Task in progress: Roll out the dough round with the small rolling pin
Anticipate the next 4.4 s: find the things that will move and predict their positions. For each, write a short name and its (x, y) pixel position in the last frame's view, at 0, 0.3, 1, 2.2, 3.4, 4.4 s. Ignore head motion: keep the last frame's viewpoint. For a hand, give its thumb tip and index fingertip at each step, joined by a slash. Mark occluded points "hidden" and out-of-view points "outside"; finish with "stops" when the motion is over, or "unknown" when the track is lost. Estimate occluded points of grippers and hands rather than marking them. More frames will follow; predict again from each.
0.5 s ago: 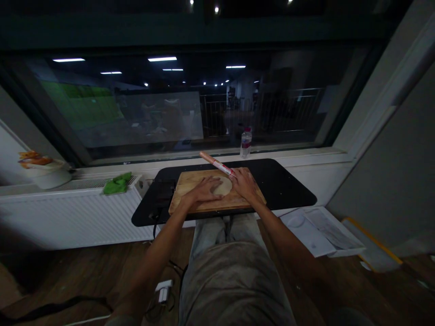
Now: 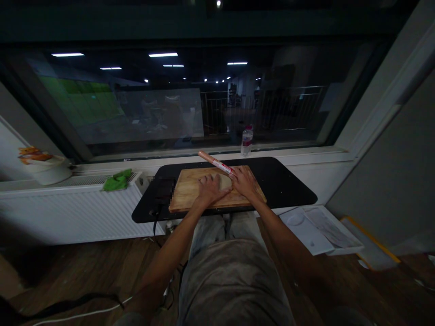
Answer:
small wooden rolling pin with red-white label: (220, 165) (220, 166) (219, 170) (215, 183) (216, 185) (215, 187)
flat dough round: (223, 183) (223, 183) (213, 187) stops
left hand: (230, 187)/(218, 176) (229, 187)/(217, 177) (204, 175)/(204, 173) (201, 172)/(202, 170) (202, 168)/(203, 169) (203, 174)/(201, 177)
right hand: (232, 174)/(229, 168) (232, 174)/(229, 169) (230, 176)/(227, 170) (224, 172)/(224, 166) (221, 170)/(224, 166) (225, 177)/(227, 171)

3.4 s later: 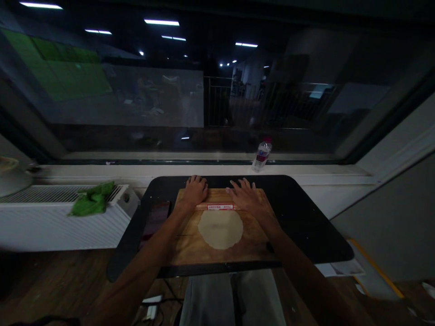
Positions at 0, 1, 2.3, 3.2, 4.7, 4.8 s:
small wooden rolling pin with red-white label: (220, 207) (221, 215) (218, 201) (218, 203) (223, 231) (222, 231)
left hand: (205, 184)/(206, 183) (206, 197)/(203, 198) (206, 179)/(204, 182) (206, 189)/(204, 188) (203, 235)/(207, 224) (202, 237)/(207, 226)
right hand: (228, 189)/(230, 181) (234, 203)/(235, 192) (228, 180)/(230, 181) (228, 193)/(231, 188) (244, 237)/(240, 220) (245, 238)/(240, 222)

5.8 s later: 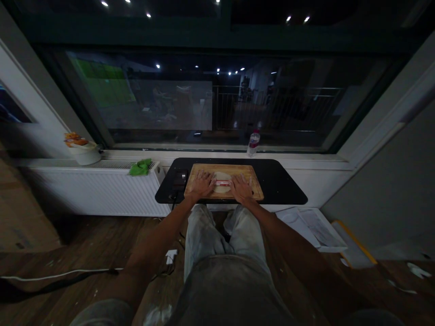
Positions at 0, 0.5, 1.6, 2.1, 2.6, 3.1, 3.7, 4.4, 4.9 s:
left hand: (214, 181)/(214, 174) (215, 171)/(214, 165) (210, 164)/(208, 166) (210, 179)/(209, 173) (212, 194)/(211, 179) (213, 182)/(211, 172) (212, 177)/(210, 169) (213, 173)/(211, 168) (213, 170)/(209, 166)
right hand: (231, 182)/(230, 177) (231, 173)/(231, 169) (230, 171)/(231, 164) (232, 181)/(231, 176) (234, 196)/(236, 182) (231, 183)/(231, 176) (230, 177)/(232, 170) (228, 174)/(229, 170) (227, 171)/(230, 167)

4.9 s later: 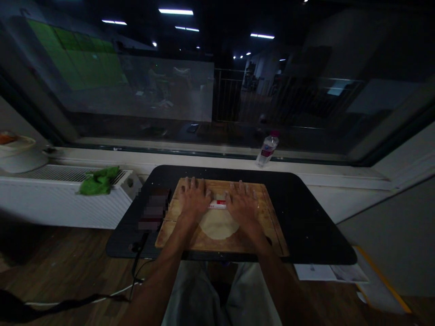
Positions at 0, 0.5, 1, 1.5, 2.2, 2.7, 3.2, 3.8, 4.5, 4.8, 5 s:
small wooden rolling pin with red-white label: (217, 204) (219, 229) (220, 206) (219, 205) (219, 223) (218, 203) (218, 198) (217, 201) (221, 215) (220, 216) (219, 211)
left hand: (208, 188)/(203, 180) (202, 226)/(201, 208) (207, 193)/(203, 184) (206, 193)/(204, 185) (203, 222)/(203, 207) (207, 187)/(205, 180) (205, 184)/(203, 182) (206, 189)/(203, 187) (205, 210)/(202, 197) (201, 208)/(199, 194) (203, 198)/(202, 181)
right hand: (228, 192)/(232, 183) (231, 234)/(236, 214) (230, 198)/(230, 186) (230, 194)/(232, 186) (235, 234)/(234, 215) (232, 195)/(230, 186) (231, 190)/(230, 179) (233, 192)/(232, 181) (240, 213)/(239, 200) (240, 219)/(240, 202) (240, 208)/(240, 195)

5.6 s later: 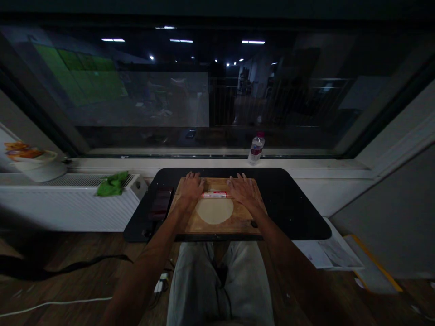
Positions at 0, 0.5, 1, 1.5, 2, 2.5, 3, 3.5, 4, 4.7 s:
small wooden rolling pin with red-white label: (215, 195) (215, 194) (218, 199) (220, 207) (219, 200) (215, 194) (216, 196) (216, 203) (217, 208) (215, 195)
left hand: (202, 178)/(199, 174) (204, 180)/(199, 178) (205, 189)/(201, 182) (204, 200)/(200, 188) (205, 192)/(206, 184) (205, 181)/(205, 176) (202, 187)/(202, 183) (202, 200)/(202, 192) (202, 211)/(204, 198) (202, 185)/(204, 180)
right hand: (229, 181)/(230, 176) (229, 180)/(231, 173) (233, 193)/(235, 182) (237, 207)/(240, 193) (235, 193)/(238, 183) (229, 181)/(233, 172) (229, 187)/(231, 175) (230, 198)/(231, 188) (233, 205)/(232, 195) (229, 178)/(229, 173)

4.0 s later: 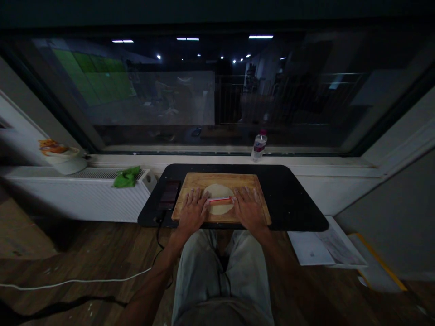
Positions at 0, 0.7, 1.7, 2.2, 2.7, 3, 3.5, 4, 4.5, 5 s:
small wooden rolling pin with red-white label: (220, 201) (218, 190) (219, 199) (219, 198) (220, 192) (219, 190) (220, 195) (219, 202) (218, 209) (218, 215)
left hand: (206, 203)/(208, 193) (206, 181)/(208, 176) (203, 195)/(202, 188) (205, 193)/(205, 186) (207, 181)/(207, 175) (207, 176)/(205, 172) (206, 185)/(206, 178) (206, 197)/(204, 188) (203, 210)/(204, 199) (200, 221)/(203, 207)
right hand: (235, 199)/(234, 190) (232, 174)/(232, 170) (231, 192)/(234, 181) (231, 188)/(235, 181) (232, 174)/(234, 173) (231, 168)/(233, 170) (232, 181)/(233, 174) (235, 195)/(235, 186) (236, 209)/(237, 195) (238, 218)/(237, 202)

